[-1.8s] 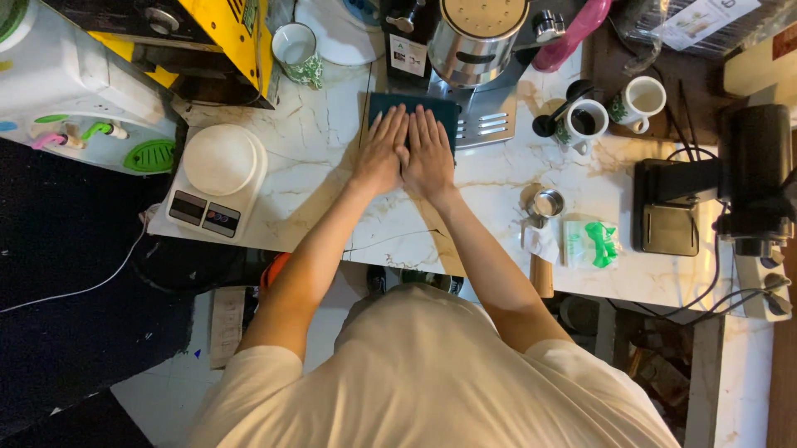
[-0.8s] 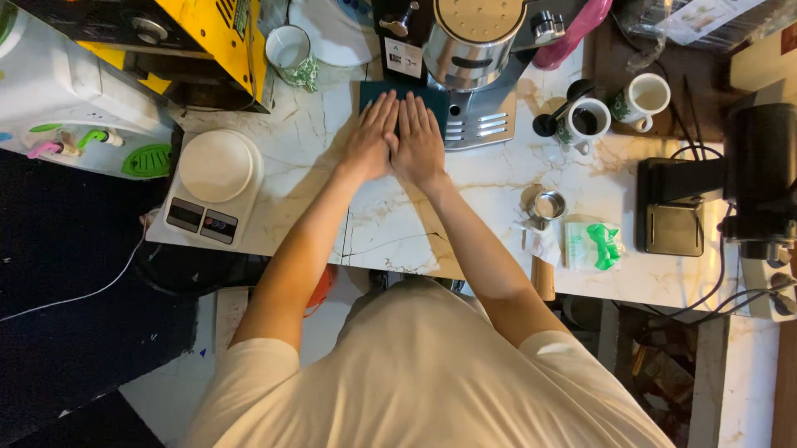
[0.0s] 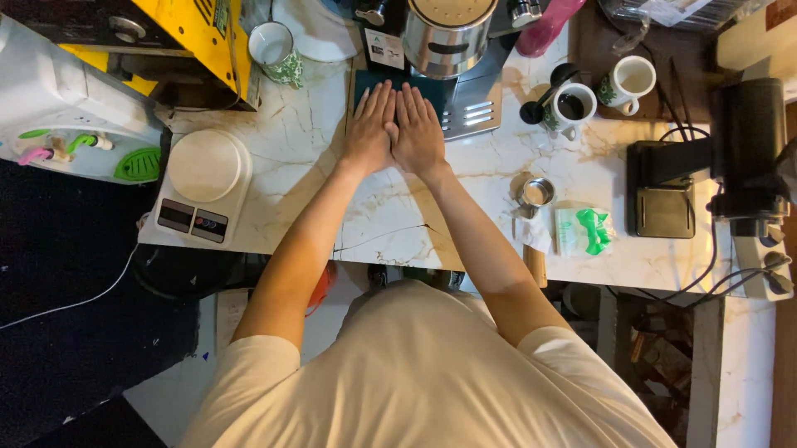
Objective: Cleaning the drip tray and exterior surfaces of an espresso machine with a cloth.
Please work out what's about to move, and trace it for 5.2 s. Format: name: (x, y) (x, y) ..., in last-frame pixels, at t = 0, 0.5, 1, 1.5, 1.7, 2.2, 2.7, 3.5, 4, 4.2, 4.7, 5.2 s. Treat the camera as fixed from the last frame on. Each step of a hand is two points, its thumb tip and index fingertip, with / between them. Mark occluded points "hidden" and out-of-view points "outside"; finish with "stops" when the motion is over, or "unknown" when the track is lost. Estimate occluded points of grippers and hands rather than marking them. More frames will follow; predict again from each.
dark teal cleaning cloth: (397, 106) (422, 124) (429, 139) (435, 131) (438, 135) (451, 135) (470, 118) (478, 129) (485, 114) (482, 132) (481, 123) (487, 115)
left hand: (402, 129)/(396, 89) (417, 155)/(416, 111) (421, 175)/(424, 126) (431, 154)/(431, 117) (433, 170)/(433, 123) (446, 167)/(445, 121) (467, 157)/(468, 105) (481, 147)/(482, 109) (488, 146)/(490, 94) (475, 176)/(482, 118) (487, 150)/(488, 101) (492, 141)/(494, 93)
right hand: (385, 122)/(397, 91) (408, 139)/(422, 109) (416, 156)/(429, 123) (422, 146)/(434, 115) (426, 152)/(439, 120) (435, 148)/(451, 118) (454, 122)/(473, 97) (459, 123)/(483, 102) (465, 101)/(483, 82) (459, 118)/(483, 103) (461, 112)/(483, 91) (471, 93)/(489, 82)

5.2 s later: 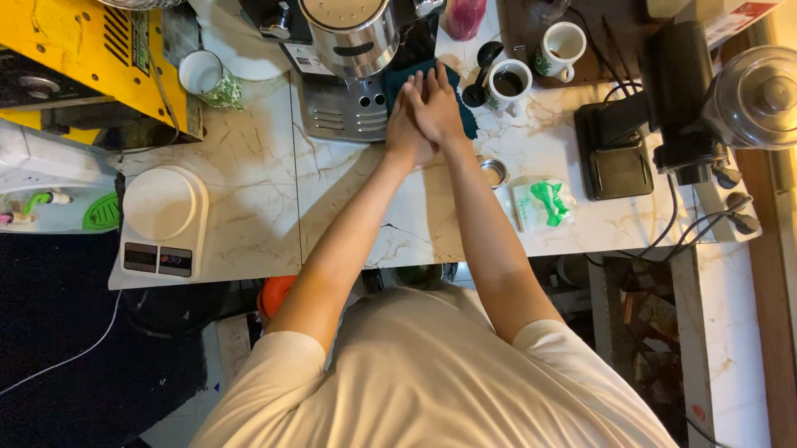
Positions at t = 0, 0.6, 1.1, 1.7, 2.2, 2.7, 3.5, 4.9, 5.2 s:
dark teal cleaning cloth: (430, 102) (431, 105) (436, 116) (436, 112) (421, 119) (407, 127) (342, 134) (439, 120) (415, 130)
left hand: (442, 127)/(432, 79) (444, 135)/(431, 83) (447, 139)/(436, 90) (438, 137)/(432, 91) (417, 131)/(414, 101) (399, 141)/(399, 110) (335, 147)/(334, 116) (432, 130)/(427, 100) (414, 144)/(405, 113)
right hand: (407, 84)/(426, 69) (417, 78)/(433, 69) (419, 89)/(437, 78) (422, 86)/(438, 74) (428, 121)/(416, 92) (407, 128)/(401, 100) (340, 140)/(337, 109) (436, 123)/(427, 91) (413, 144)/(406, 104)

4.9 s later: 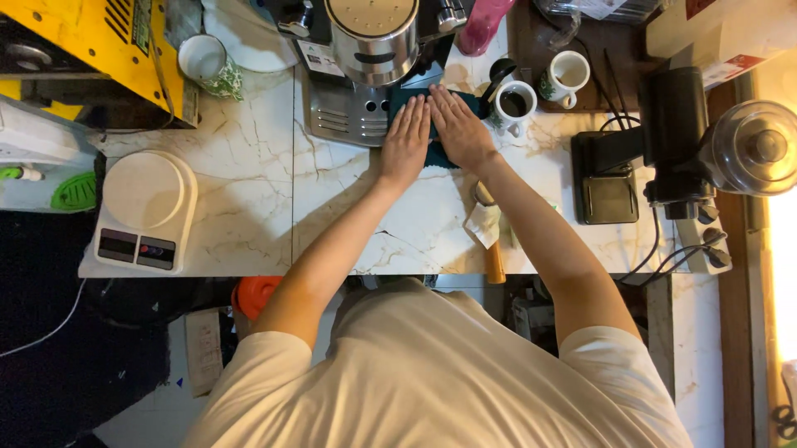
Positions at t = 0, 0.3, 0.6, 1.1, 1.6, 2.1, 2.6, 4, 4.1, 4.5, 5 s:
dark teal cleaning cloth: (435, 126) (411, 133) (376, 141) (352, 135) (403, 135) (411, 131) (359, 138) (388, 138) (374, 137) (328, 125) (368, 136)
left hand: (427, 135)/(425, 105) (408, 147)/(403, 115) (373, 155)/(365, 122) (348, 149)/(344, 115) (410, 145)/(398, 114) (413, 147)/(408, 111) (356, 155)/(355, 118) (390, 158)/(386, 121) (375, 156)/(372, 119) (327, 142)/(326, 104) (374, 142)/(366, 115)
right hand: (432, 129)/(425, 97) (407, 147)/(404, 107) (372, 152)/(368, 115) (351, 151)/(358, 116) (417, 141)/(407, 108) (417, 139)/(413, 105) (366, 151)/(362, 120) (396, 144)/(386, 117) (381, 147)/(372, 118) (328, 141)/(332, 108) (377, 145)/(368, 115)

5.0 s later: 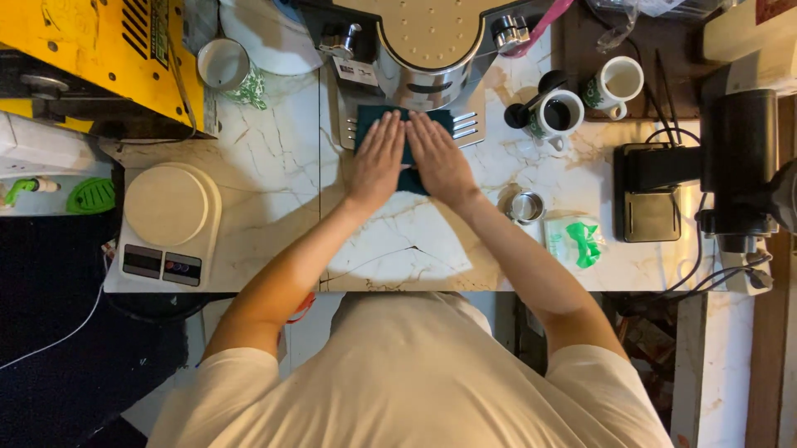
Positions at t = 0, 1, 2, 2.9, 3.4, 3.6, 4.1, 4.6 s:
dark teal cleaning cloth: (403, 147) (365, 176) (393, 239) stops
left hand: (409, 153)/(403, 125) (360, 187)/(367, 160) (411, 267)/(389, 209) stops
right hand: (412, 157)/(405, 124) (516, 30)/(521, 79) (490, 38)/(508, 22) (521, 54)/(503, 42) (527, 58)/(505, 42) (523, 55)/(506, 40) (519, 53)/(507, 42) (516, 47)/(510, 38)

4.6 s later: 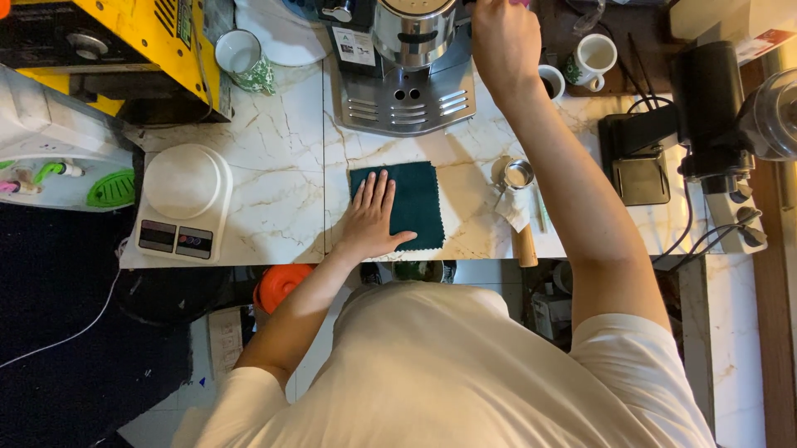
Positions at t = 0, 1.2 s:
right hand: (494, 7)/outside outside/(510, 10)

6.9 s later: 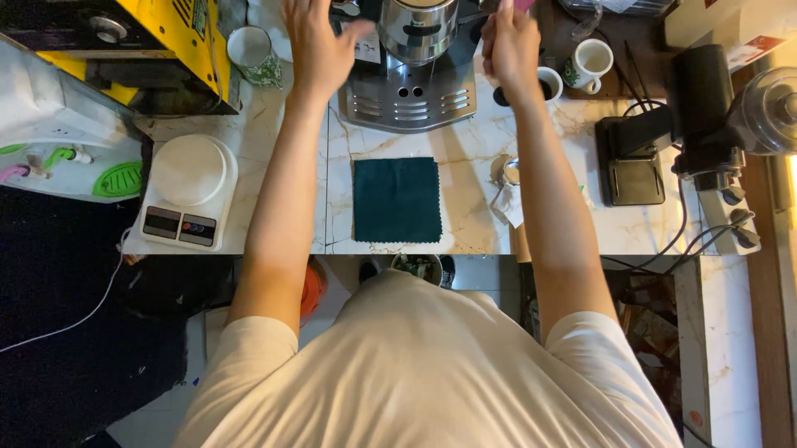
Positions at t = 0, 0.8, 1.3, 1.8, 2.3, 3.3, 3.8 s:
dark teal cleaning cloth: (397, 199) (395, 191) (397, 203) (424, 211) (429, 194) (452, 164) (404, 225)
right hand: outside/(487, 39) (388, 195)/(393, 167) (392, 208)/(396, 177) (418, 213)/(423, 184) (458, 156)/(466, 139) (466, 135)/(465, 126) (418, 203)/(423, 191)

